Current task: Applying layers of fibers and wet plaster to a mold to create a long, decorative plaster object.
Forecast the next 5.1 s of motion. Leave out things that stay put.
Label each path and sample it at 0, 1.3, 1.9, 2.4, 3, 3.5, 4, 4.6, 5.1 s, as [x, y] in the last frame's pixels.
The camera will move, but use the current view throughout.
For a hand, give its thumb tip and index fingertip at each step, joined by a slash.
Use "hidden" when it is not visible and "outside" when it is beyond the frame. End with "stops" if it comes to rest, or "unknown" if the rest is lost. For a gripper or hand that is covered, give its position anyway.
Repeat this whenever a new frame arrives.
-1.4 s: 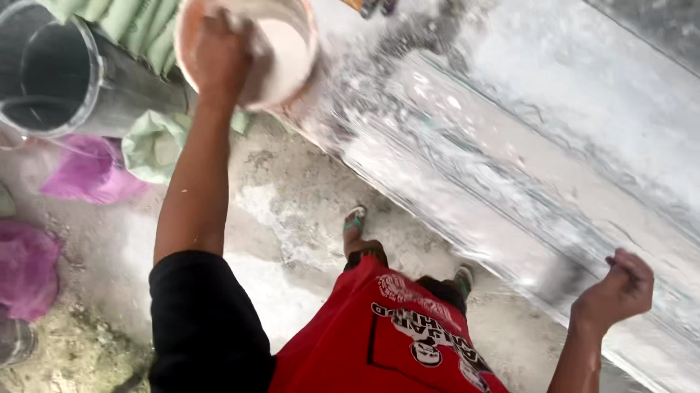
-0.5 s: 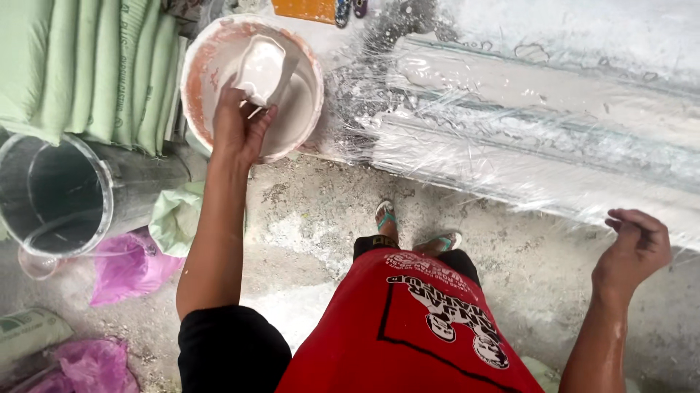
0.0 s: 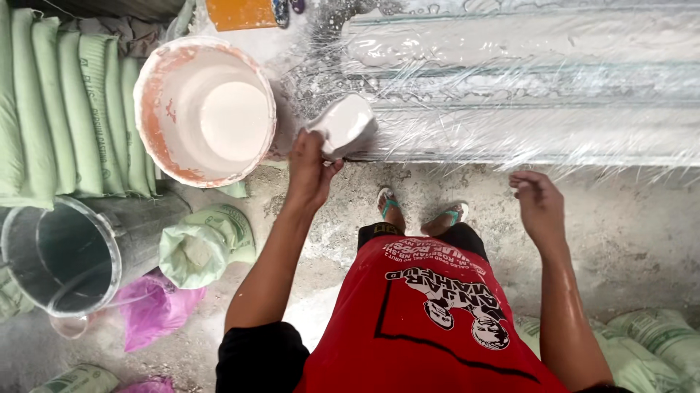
small plaster-coated plastic scoop: [345, 124] [543, 128] outside outside outside outside outside outside outside
left hand: [325, 133]/[323, 118] [531, 121]/[538, 98] outside outside outside outside outside outside outside
right hand: [525, 184]/[516, 175] outside outside outside outside outside outside outside outside

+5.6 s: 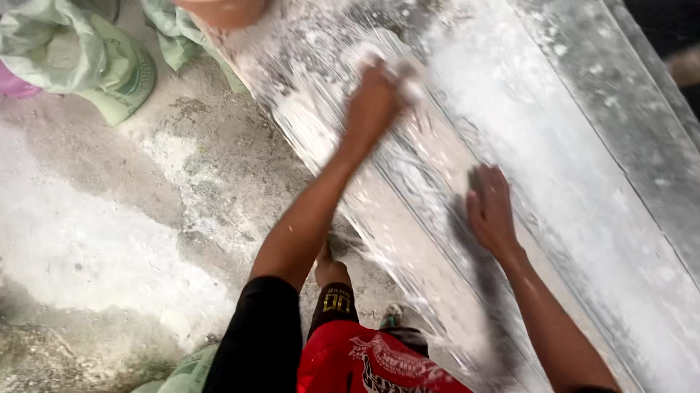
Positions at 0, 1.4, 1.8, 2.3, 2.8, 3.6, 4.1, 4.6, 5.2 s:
left hand: [394, 88]/[390, 49] [365, 299]/[355, 280] outside outside outside outside outside outside [422, 357]/[417, 335]
right hand: [472, 195]/[479, 168] [506, 270]/[505, 234] outside/[597, 366] outside outside outside outside outside [469, 245]/[489, 217]

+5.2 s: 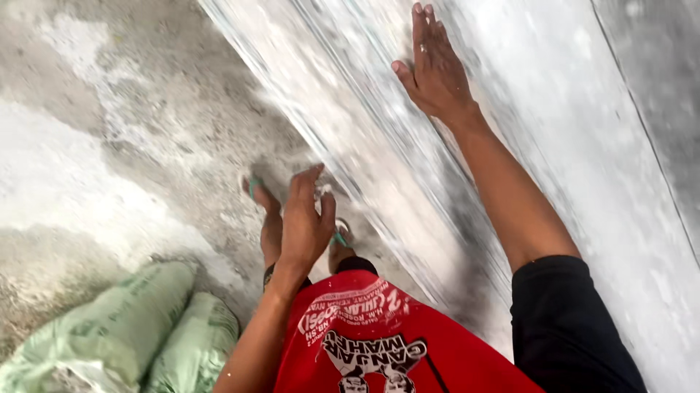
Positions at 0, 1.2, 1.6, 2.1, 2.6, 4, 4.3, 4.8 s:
left hand: [326, 193]/[322, 168] outside outside [192, 39]/outside [369, 253]/[359, 218] outside outside outside
right hand: [394, 60]/[417, 11] outside outside [234, 5]/outside [403, 223]/[404, 182] outside outside outside

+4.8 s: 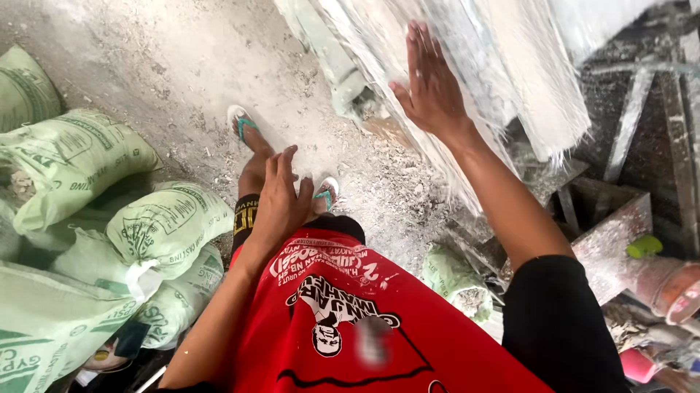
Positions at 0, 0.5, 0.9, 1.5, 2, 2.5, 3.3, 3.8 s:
left hand: [304, 179]/[296, 148] [124, 16]/outside outside outside unknown
right hand: [389, 79]/[410, 34] outside outside unknown

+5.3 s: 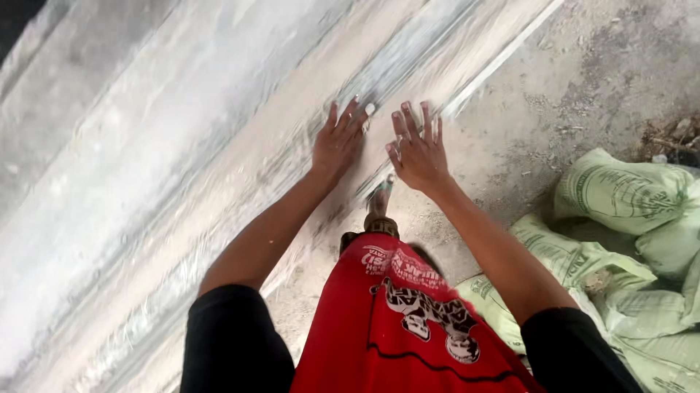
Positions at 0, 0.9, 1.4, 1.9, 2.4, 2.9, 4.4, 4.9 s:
left hand: [358, 136]/[364, 121] outside outside outside outside outside outside outside
right hand: [388, 145]/[394, 111] outside outside outside outside outside outside outside

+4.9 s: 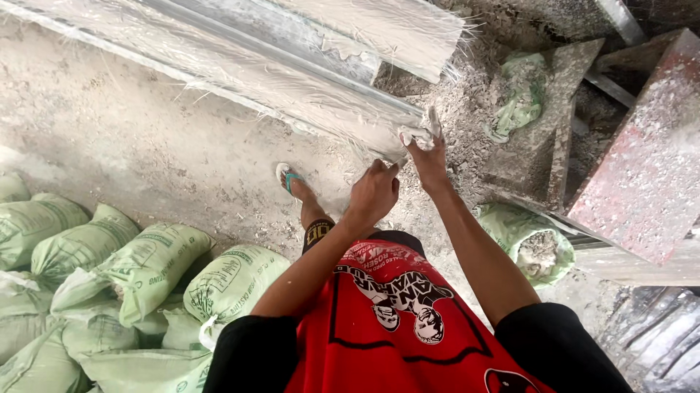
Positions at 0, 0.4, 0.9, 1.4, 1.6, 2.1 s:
left hand: [395, 183]/[400, 172] [362, 169]/[359, 155] [270, 105]/[280, 104] [324, 152]/[322, 137] [286, 134]/[282, 119] [135, 58]/[138, 54]
right hand: [397, 133]/[408, 121] [400, 146]/[402, 136] [317, 108]/[294, 71] [362, 132]/[351, 99] [301, 98]/[280, 73] [128, 24]/outside

